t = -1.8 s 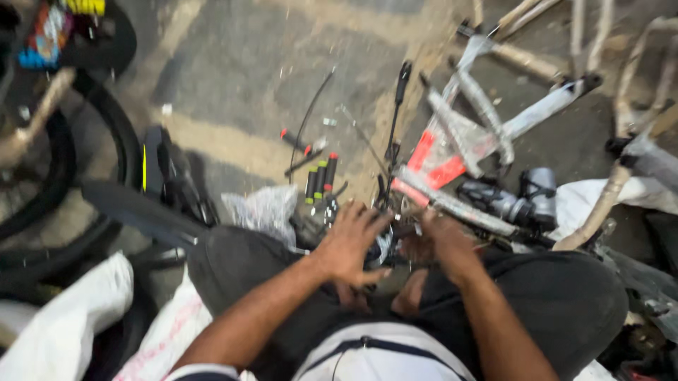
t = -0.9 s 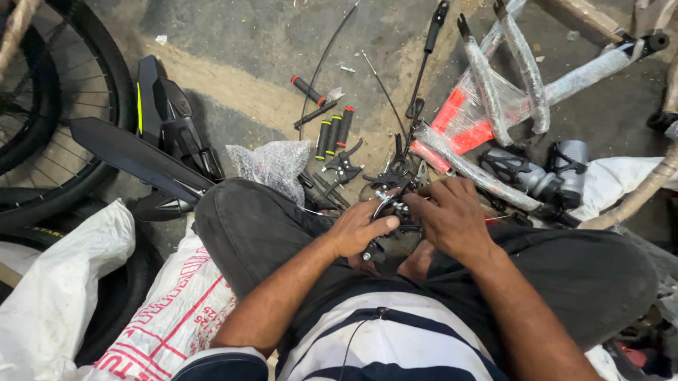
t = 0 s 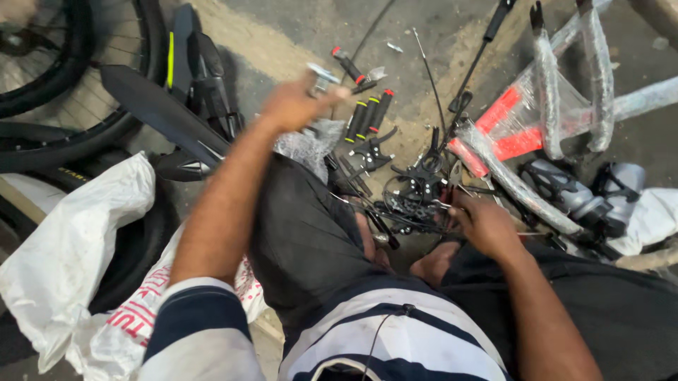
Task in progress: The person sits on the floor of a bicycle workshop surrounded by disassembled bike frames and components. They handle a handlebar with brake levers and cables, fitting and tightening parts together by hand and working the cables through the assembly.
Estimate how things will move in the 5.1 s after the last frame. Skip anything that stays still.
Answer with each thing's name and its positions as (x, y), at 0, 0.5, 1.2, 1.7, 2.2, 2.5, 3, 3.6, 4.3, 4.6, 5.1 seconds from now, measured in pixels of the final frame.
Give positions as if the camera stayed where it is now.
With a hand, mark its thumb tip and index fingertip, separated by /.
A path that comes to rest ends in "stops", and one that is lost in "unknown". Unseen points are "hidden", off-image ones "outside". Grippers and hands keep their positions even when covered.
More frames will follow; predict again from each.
black caliper brake with silver bolt: (321, 80) (250, 146) stops
black caliper brake with silver bolt: (411, 207) (411, 207) (411, 207) (411, 207) (426, 208) (428, 219) (420, 214) (434, 202) (421, 189) (427, 198) (425, 209)
coiled black brake cable: (408, 215) (408, 215) (408, 215) (420, 173) (422, 172) (424, 178) (421, 181) (431, 176) (417, 176) (419, 178) (419, 186)
left hand: (342, 97)/(315, 82) (278, 152)/(250, 127) (216, 102)/(210, 93) (396, 151)/(390, 137) (399, 156)/(392, 143) (397, 204)/(401, 179) (391, 187)/(405, 173) (400, 196)/(406, 158) (432, 235)/(408, 147) (441, 239)/(420, 164) (436, 245)/(415, 175)
right hand: (452, 211)/(453, 202) (455, 197)/(461, 188) (470, 156)/(468, 160) (385, 240)/(397, 223) (445, 179)/(443, 195) (447, 195)/(441, 206) (445, 197)/(434, 211) (473, 192)/(451, 205) (427, 217)/(413, 233) (461, 215)/(457, 222) (466, 237)/(460, 218)

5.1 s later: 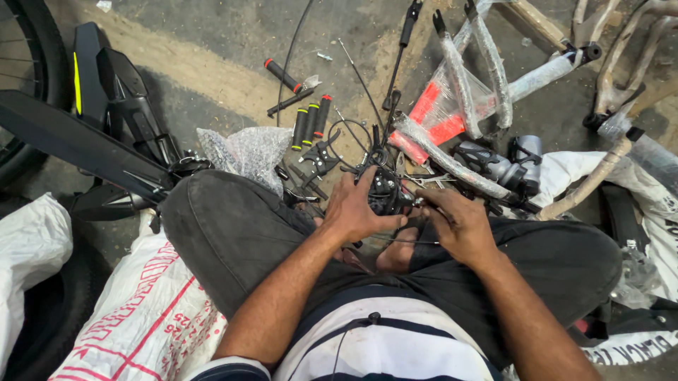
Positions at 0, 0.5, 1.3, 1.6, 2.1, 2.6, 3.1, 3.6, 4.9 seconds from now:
black caliper brake with silver bolt: (386, 193) (391, 201) (391, 203) (389, 189) (394, 202) (386, 193) (388, 192) (391, 191) (363, 156)
coiled black brake cable: (377, 171) (378, 174) (377, 174) (370, 165) (361, 154) stops
left hand: (402, 224)/(370, 165) (406, 237)/(378, 171) (402, 236)/(375, 170) (404, 215)/(360, 152) (343, 201)/(409, 195) (386, 212)/(404, 190) (387, 215)/(400, 193) (390, 217)/(401, 192) (371, 174)/(375, 159)
right hand: (429, 209)/(420, 192) (425, 210)/(432, 211) (421, 211)/(430, 214) (406, 198)/(402, 187) (419, 183)/(409, 186) (417, 185)/(414, 174) (407, 197)/(413, 191) (409, 195)/(411, 198) (430, 169)/(436, 173)

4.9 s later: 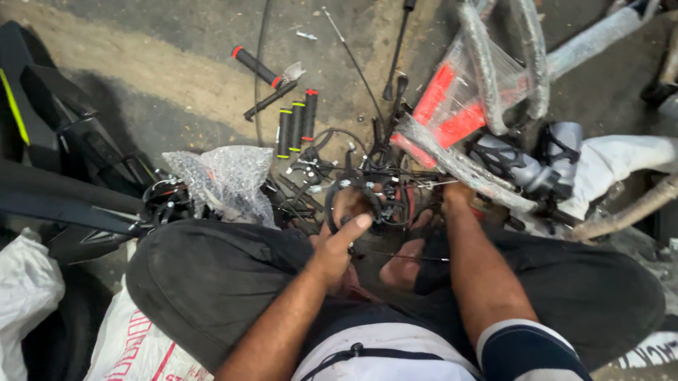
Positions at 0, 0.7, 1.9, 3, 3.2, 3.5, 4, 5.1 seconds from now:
black caliper brake with silver bolt: (353, 199) (348, 195) (384, 229) (383, 236) (386, 250) (388, 259) (381, 248) (388, 258)
small metal wrench: hidden (379, 260) hidden hidden hidden hidden hidden (397, 272)
left hand: (363, 220)/(370, 188) (342, 202)/(357, 176) (399, 255)/(384, 212) (380, 246)/(387, 225) (385, 248)/(391, 233) (393, 263)/(397, 239) (392, 263)/(388, 229) (369, 241)/(390, 239)
right hand: (441, 172)/(448, 173) (378, 253)/(375, 238) (419, 215)/(417, 199) (384, 254)/(390, 246) (394, 260)/(389, 246) (398, 275)/(404, 261) (389, 269)/(391, 252) (394, 279)/(401, 256)

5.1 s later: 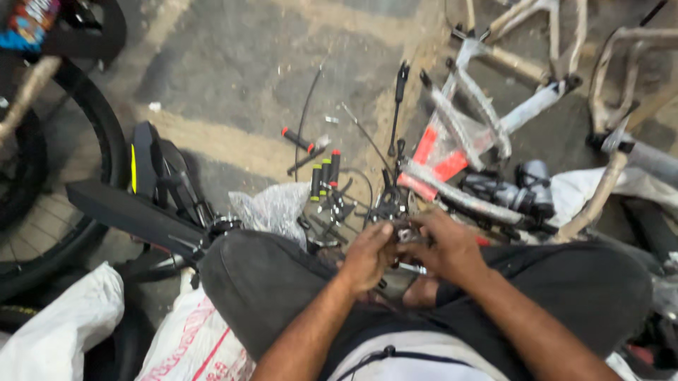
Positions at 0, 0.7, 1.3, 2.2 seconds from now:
black caliper brake with silver bolt: (403, 235) (402, 244) (406, 245) (408, 252)
small metal wrench: (411, 239) (409, 236) (411, 243) (427, 246)
left hand: (387, 226)/(403, 227) (394, 231)/(408, 228) (397, 234)/(409, 231) (408, 248)/(413, 230)
right hand: (409, 247)/(412, 224) (412, 246)/(412, 220) (417, 249)/(413, 221) (445, 236)/(440, 227)

